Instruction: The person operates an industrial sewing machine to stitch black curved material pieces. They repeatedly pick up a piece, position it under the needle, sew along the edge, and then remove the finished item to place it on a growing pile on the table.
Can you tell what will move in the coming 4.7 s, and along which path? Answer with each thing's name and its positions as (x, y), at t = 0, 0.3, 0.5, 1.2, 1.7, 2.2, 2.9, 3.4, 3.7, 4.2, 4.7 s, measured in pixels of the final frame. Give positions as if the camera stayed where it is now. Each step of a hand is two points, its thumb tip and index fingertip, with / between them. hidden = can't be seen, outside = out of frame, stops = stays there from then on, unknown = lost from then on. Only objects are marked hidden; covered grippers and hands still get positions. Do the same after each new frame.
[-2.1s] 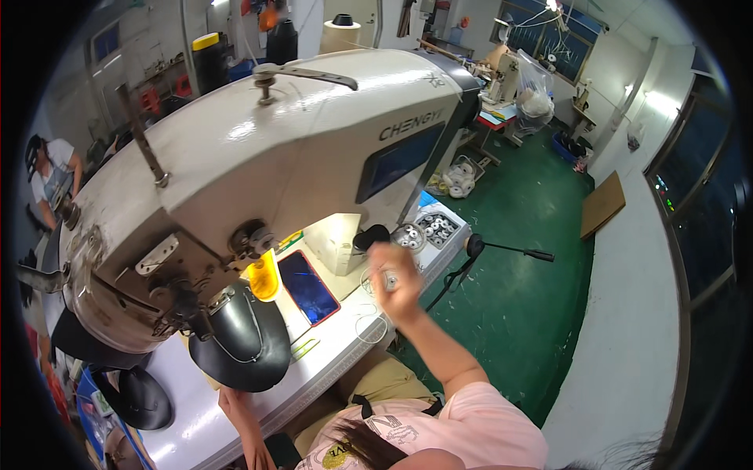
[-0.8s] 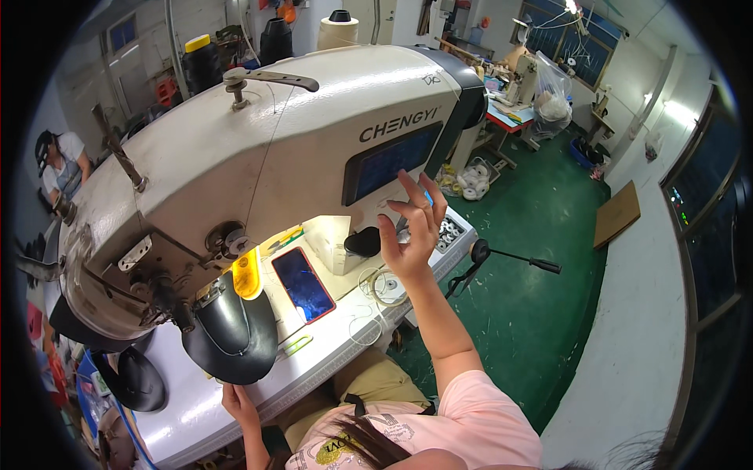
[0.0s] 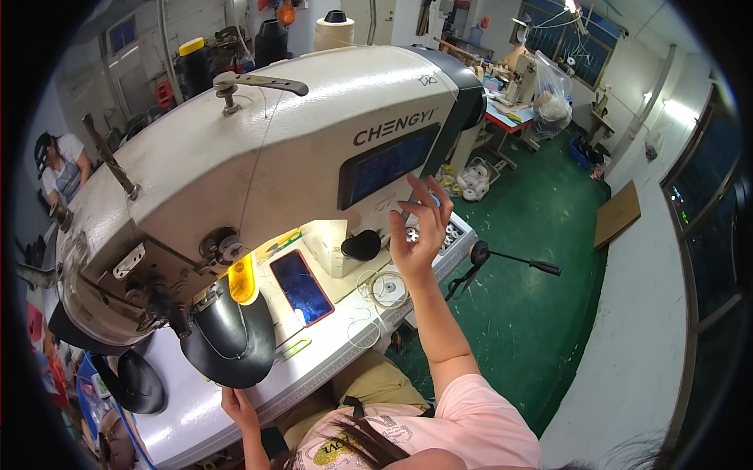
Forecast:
right hand: (393, 212)/(401, 209) (376, 219)/(387, 213) (373, 215)/(383, 210) (397, 192)/(410, 190) (368, 215)/(379, 213) (400, 203)/(409, 203) (385, 215)/(394, 210) (400, 197)/(406, 195) (397, 199)/(405, 196) (388, 203)/(398, 198) (388, 205)/(400, 195)

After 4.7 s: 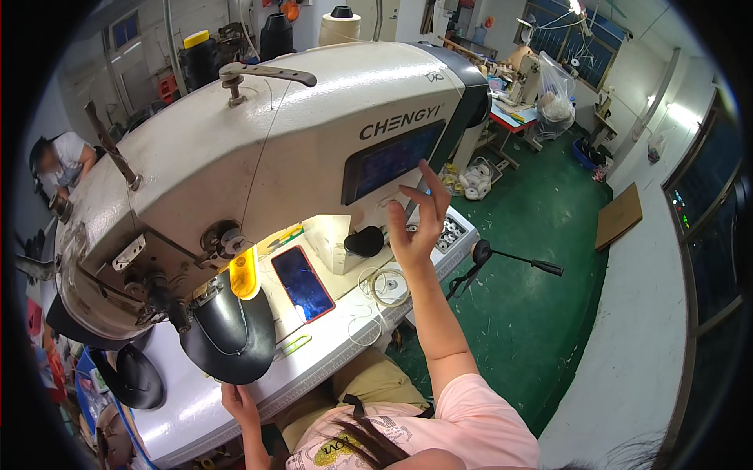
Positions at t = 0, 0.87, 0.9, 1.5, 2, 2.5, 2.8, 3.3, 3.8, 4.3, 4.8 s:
black leather shoe upper: (229, 335) (229, 335) (229, 335) (229, 335) (229, 335) (229, 335) (232, 340) (245, 336) (250, 332) (247, 328) (242, 322)
yellow-green thread snips: (294, 344) (294, 344) (294, 344) (294, 344) (294, 344) (301, 332) (307, 323) (296, 304) hidden hidden hidden
left hand: (237, 381)/(237, 374) (237, 382)/(236, 373) (237, 382)/(236, 373) (238, 382)/(238, 374) (241, 379)/(242, 381) (220, 378)/(234, 372) (218, 342)/(219, 331) (225, 345)/(215, 329) (221, 340)/(217, 326) (224, 340)/(220, 326) (219, 333)/(220, 323)
right hand: (392, 200)/(404, 191) (395, 197)/(408, 188) (397, 197)/(408, 188) (388, 218)/(400, 208) (296, 357)/(291, 345) (305, 345)/(296, 339) (302, 301)/(286, 315) (287, 289)/(280, 280) (296, 272)/(286, 270) (295, 268)/(284, 266) (294, 258)/(283, 257)

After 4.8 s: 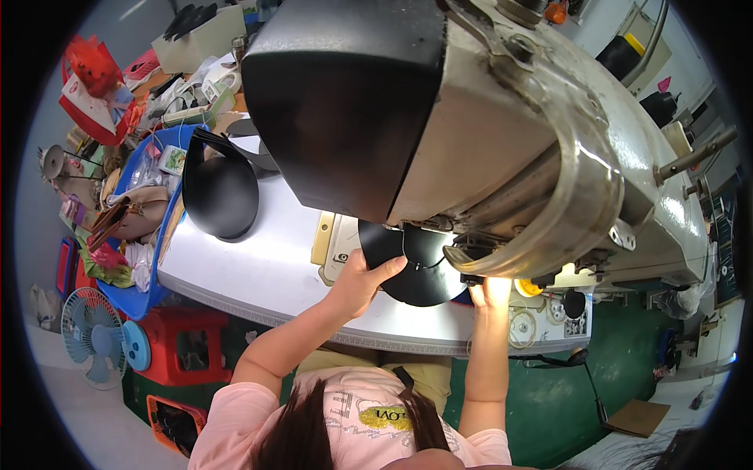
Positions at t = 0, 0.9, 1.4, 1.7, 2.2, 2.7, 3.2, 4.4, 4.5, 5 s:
black leather shoe upper: (416, 261) (416, 254) (417, 255) (419, 256) (427, 260) (425, 266) (421, 267) (409, 260) (409, 261) (402, 254)
yellow-green thread snips: hidden hidden hidden (478, 296) (470, 318) (444, 328) (473, 362) hidden hidden hidden
left hand: (404, 261)/(406, 249) (410, 257)/(411, 259) (403, 252)/(405, 258) (399, 252)/(398, 261) (411, 261)/(408, 273) (418, 258)/(416, 266) (414, 261)/(411, 266) (398, 290)/(394, 262) (397, 290)/(392, 259) (394, 260)/(390, 235)
right hand: (499, 250)/(488, 238) (506, 250)/(498, 233) (490, 262)/(492, 251) (475, 274)/(482, 272) (457, 295)/(455, 293) (430, 305)/(419, 308) (464, 335)/(454, 329) (507, 232)/(508, 220) stops

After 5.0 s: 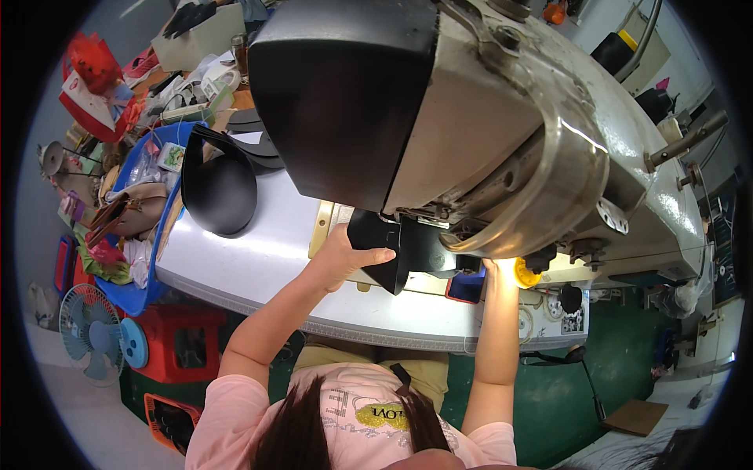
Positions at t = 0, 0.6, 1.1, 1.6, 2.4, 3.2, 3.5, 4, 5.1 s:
black leather shoe upper: (399, 249) (405, 244) (399, 244) (397, 236) (357, 320) (347, 324) (376, 346) (370, 303) (318, 233)
yellow-green thread snips: hidden hidden hidden hidden (601, 336) (561, 345) (442, 318) (439, 308) (353, 273)
left hand: (391, 253)/(387, 229) (391, 219)/(395, 200) (393, 221)/(392, 197) (377, 206)/(377, 194) (329, 324)/(339, 304) (324, 329)/(331, 306) (348, 340)/(359, 327) (319, 286)/(322, 277) (294, 172)/(290, 162)
right hand: (505, 223)/(505, 215) (505, 209)/(505, 202) (493, 206)/(492, 203) (489, 232)/(474, 220) (619, 310)/(621, 299) (560, 312)/(562, 308) (413, 343)/(409, 313) (421, 305)/(435, 309) (333, 273)/(337, 269)

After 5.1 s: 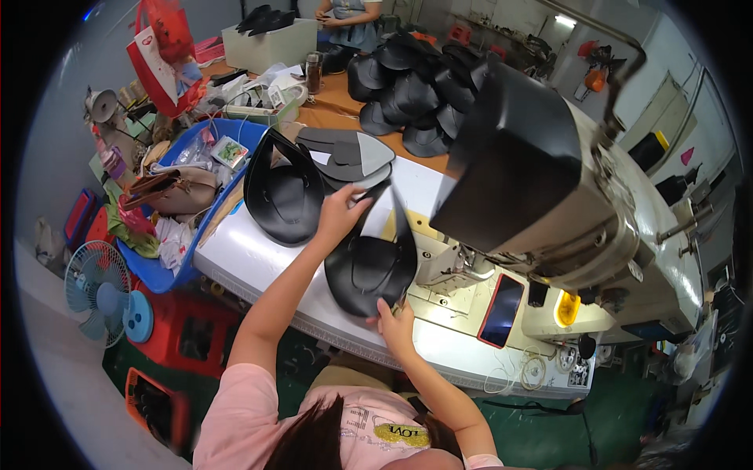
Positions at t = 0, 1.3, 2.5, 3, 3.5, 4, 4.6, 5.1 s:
black leather shoe upper: (371, 261) (425, 200) (425, 200) hidden hidden hidden hidden hidden
black leather shoe upper: (285, 194) (264, 219) (363, 352) (414, 367) (438, 347) (455, 303) (442, 299) (454, 309)
yellow-green thread snips: (400, 303) (359, 271) (420, 343) (496, 345) (506, 341) hidden hidden hidden
left hand: (364, 200)/(361, 190) (239, 225)/(213, 208) (351, 300)/(355, 290) (382, 328)/(403, 316) (409, 330)/(421, 327) (441, 288)/(447, 289) (436, 253)/(446, 250) (442, 260)/(443, 257)
right hand: (382, 300)/(385, 298) (350, 266)/(349, 264) (407, 332)/(413, 331) (485, 345)/(465, 329) (509, 342)/(494, 332) (525, 300)/(517, 288) (525, 268)/(514, 253) (501, 292)/(516, 284)

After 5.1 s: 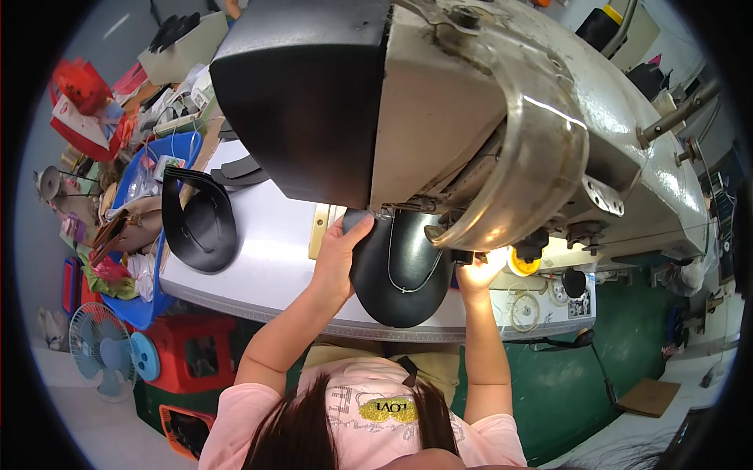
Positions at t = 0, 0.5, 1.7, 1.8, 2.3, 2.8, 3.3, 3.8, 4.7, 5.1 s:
black leather shoe upper: (400, 268) (401, 266) (403, 265) (403, 265) (407, 264) (410, 261) (411, 252) (412, 244) (419, 244) (422, 250)
yellow-green thread snips: hidden hidden (483, 261) (478, 263) (469, 280) hidden hidden hidden (464, 292) (450, 302)
left hand: (369, 217)/(372, 213) (378, 222)/(370, 213) (378, 223)/(374, 215) (383, 242)/(381, 234) (389, 253)/(388, 240) (393, 263)/(394, 251) (389, 247)/(387, 250) (398, 249)/(396, 252) (392, 238)/(389, 236) (385, 223)/(385, 227)
right hand: (454, 237)/(470, 223) (458, 215)/(464, 204) (463, 242)/(474, 231) (459, 238)/(467, 228) (478, 262)/(468, 258) (486, 250)/(483, 235) (496, 239)/(483, 231) (491, 240)/(484, 221) (453, 268)/(456, 272) (437, 278)/(432, 281)

